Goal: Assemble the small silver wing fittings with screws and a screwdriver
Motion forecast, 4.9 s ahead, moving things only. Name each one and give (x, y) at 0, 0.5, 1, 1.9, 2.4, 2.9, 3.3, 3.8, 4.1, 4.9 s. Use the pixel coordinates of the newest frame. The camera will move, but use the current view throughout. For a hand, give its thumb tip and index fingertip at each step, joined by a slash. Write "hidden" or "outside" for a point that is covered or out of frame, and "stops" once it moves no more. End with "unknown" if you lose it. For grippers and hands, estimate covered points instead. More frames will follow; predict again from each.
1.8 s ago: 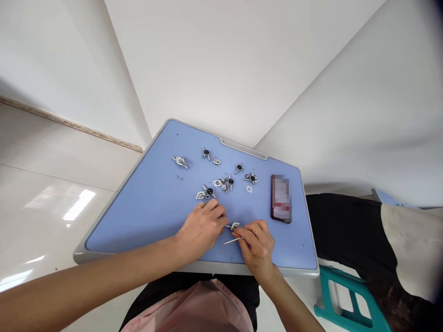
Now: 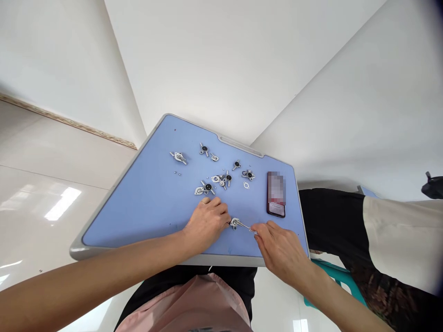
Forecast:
small silver screwdriver: (246, 227) (244, 228) (241, 227) (235, 223) (236, 222) (237, 226) (241, 224) (235, 224) (239, 226) (237, 223)
left hand: (228, 219)/(225, 224) (228, 219)/(224, 224) (227, 218)/(224, 224) (220, 215)/(221, 223) (219, 216)/(221, 222) (219, 216)/(221, 222) (222, 216)/(223, 221) stops
right hand: (261, 234)/(253, 234) (259, 232)/(251, 234) (254, 230)/(252, 236) (243, 227)/(249, 230) (243, 224)/(257, 230) (239, 226)/(249, 225) (241, 225)/(253, 222) (239, 226)/(245, 223) (237, 227)/(247, 223) (246, 230)/(247, 228)

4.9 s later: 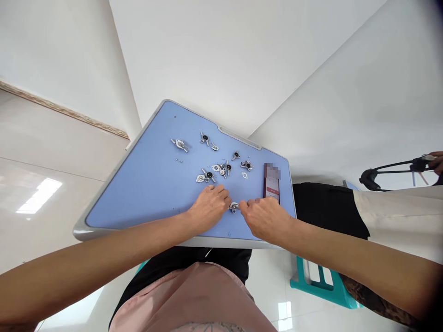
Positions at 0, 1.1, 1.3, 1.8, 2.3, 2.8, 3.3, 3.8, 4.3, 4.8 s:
small silver screwdriver: (239, 207) (258, 215) (262, 221) (271, 207) (268, 201) (265, 204) (275, 201) stops
silver wing fitting with plate: (233, 207) (229, 205) (231, 205) (188, 117) stops
silver wing fitting with black center: (209, 175) (209, 175) (209, 175) (209, 175) (209, 175) (209, 175) (209, 175) (227, 193) (231, 203) (233, 202)
silver oval cover plate: (201, 178) (201, 178) (201, 178) (201, 178) (201, 178) (201, 178) (202, 180) (213, 192) (225, 203) (225, 203)
left hand: (225, 201)/(222, 208) (232, 209)/(233, 209) (232, 207)/(232, 209) (197, 123)/(198, 120) (190, 121)/(197, 114) (202, 178)/(205, 178) (200, 180)/(204, 183) (210, 191)/(212, 199) (214, 185)/(222, 188) (218, 188)/(222, 189)
right hand: (246, 214)/(247, 213) (238, 208)/(234, 208) (240, 209)/(235, 216) (259, 207)/(250, 206) (257, 208)/(251, 202) (255, 207)/(253, 200) (226, 188)/(223, 186) (233, 198)/(230, 204) (237, 211)/(235, 213) (233, 212)/(230, 215)

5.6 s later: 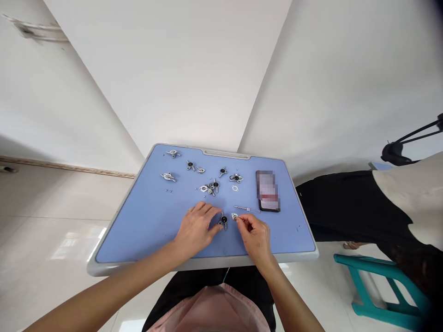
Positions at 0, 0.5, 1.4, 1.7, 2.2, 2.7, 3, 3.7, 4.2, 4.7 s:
silver oval cover plate: (235, 217) (230, 218) (223, 209) (219, 205) (218, 202) (209, 201) (213, 198) (226, 214) (222, 215) (222, 214)
left hand: (220, 223)/(221, 214) (226, 216)/(234, 216) (223, 204)/(220, 208) (220, 203)/(216, 205) (219, 198)/(215, 202) unknown
right hand: (239, 218)/(236, 222) (233, 218)/(235, 224) (222, 208)/(224, 215) (218, 204)/(228, 210) (216, 201)/(226, 205) (210, 198)/(220, 207) (214, 195)/(219, 204) (230, 211)/(228, 216) (226, 214)/(224, 216) (227, 214)/(226, 217)

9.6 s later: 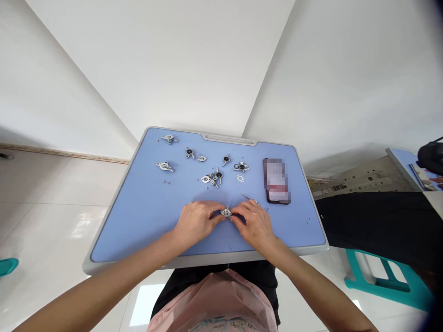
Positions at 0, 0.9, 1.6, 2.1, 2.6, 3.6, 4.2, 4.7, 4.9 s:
left hand: (223, 213)/(226, 212) (215, 209)/(218, 212) (214, 208)/(215, 213) (214, 208)/(217, 213) (214, 208)/(216, 213) (214, 207)/(216, 213) (214, 208)/(216, 214) (201, 187)/(210, 187) (206, 189)/(216, 187)
right hand: (232, 215)/(229, 214) (225, 218)/(228, 210) (228, 215)/(228, 212) (225, 218)/(228, 209) (225, 217)/(228, 214) (228, 215)/(228, 213) (228, 215)/(227, 212) (230, 205)/(228, 201) (224, 200)/(216, 201)

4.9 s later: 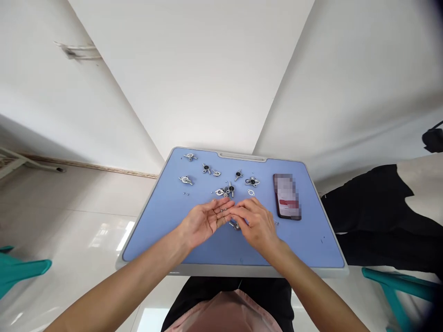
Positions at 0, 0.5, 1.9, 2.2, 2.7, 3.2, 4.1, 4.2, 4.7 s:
left hand: (220, 201)/(229, 200) (237, 215)/(241, 205) (236, 230)/(236, 227) (235, 230)/(236, 227) (238, 228)/(235, 227) (240, 226)/(232, 227) (239, 226)/(235, 227) (238, 226)/(236, 227) (238, 227)/(232, 229)
right hand: (236, 213)/(229, 213) (238, 213)/(234, 217) (251, 231)/(246, 233) (250, 231)/(245, 233) (250, 232)/(244, 232) (251, 232)/(245, 234) (251, 231)/(245, 233) (251, 230)/(244, 231) (250, 228)/(245, 225)

